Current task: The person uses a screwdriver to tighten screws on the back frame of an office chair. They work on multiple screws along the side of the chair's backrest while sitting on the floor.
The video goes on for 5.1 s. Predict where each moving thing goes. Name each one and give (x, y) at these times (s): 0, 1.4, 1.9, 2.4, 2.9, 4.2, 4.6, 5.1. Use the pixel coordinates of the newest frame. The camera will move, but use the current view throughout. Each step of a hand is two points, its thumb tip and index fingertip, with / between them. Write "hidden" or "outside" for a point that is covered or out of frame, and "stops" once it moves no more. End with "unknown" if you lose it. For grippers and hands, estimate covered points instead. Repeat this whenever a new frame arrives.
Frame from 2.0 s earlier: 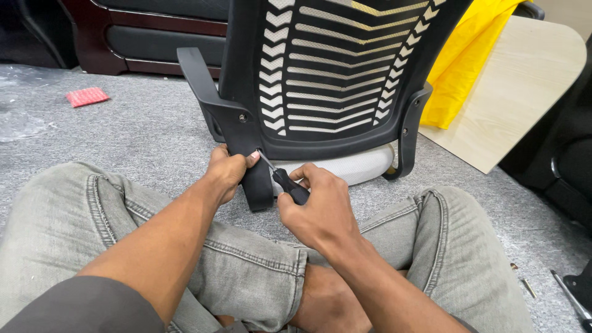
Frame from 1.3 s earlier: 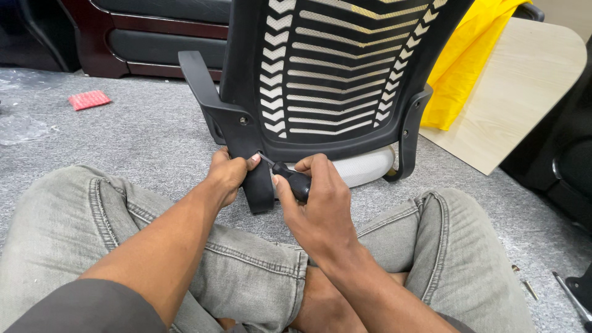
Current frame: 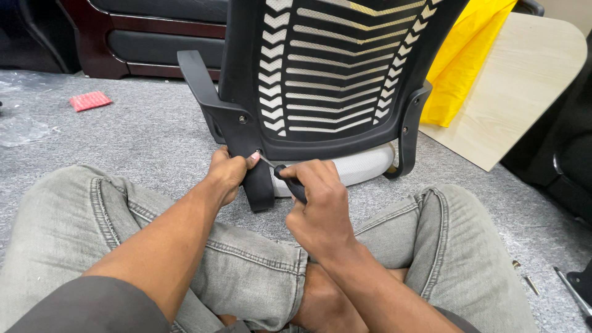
left hand: (258, 155)/(248, 146) (258, 156)/(246, 145) (249, 134)/(248, 145) (247, 122)/(221, 132) (243, 104)/(235, 112) (248, 105)/(237, 75) (249, 105)/(235, 72) (246, 103)/(229, 90)
right hand: (303, 195)/(285, 174) (300, 198)/(297, 171) (297, 196)/(283, 179) (282, 192)/(282, 176) (289, 189)/(293, 171) (293, 185)/(289, 194) (283, 195)/(286, 189) (288, 177)/(280, 177)

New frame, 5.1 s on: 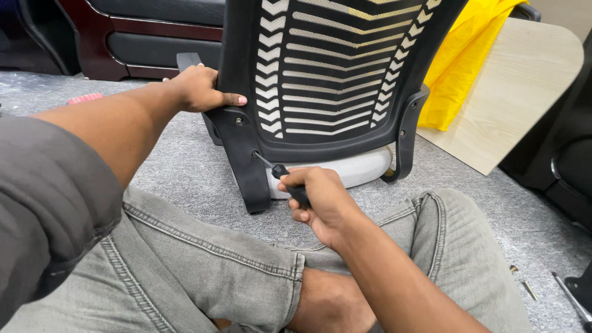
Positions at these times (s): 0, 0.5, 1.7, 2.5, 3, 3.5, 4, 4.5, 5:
left hand: (247, 105)/(230, 92) (248, 103)/(212, 81) (242, 106)/(219, 103) (243, 106)/(215, 92) (237, 103)/(187, 99) (240, 105)/(221, 111) (240, 106)/(214, 113) (240, 106)/(220, 114) (253, 128)/(209, 110)
right hand: (287, 178)/(279, 178) (289, 177)/(281, 178) (285, 177)/(282, 182) (287, 199)/(293, 178) (292, 198)/(292, 182) (292, 213)/(290, 186) (286, 200)/(295, 180) (297, 210)/(296, 176) (300, 210)/(294, 173)

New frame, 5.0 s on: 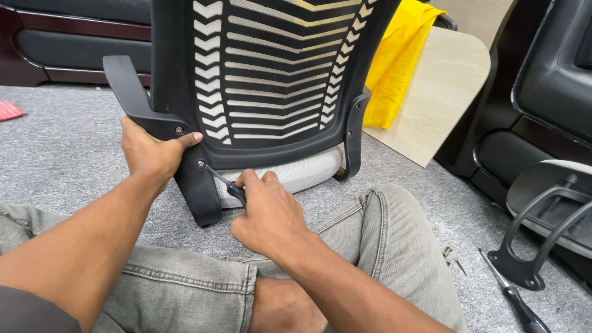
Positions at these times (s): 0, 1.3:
black-handled screwdriver: (234, 190) (250, 188)
right hand: (248, 221)/(242, 183) (262, 215)/(257, 181)

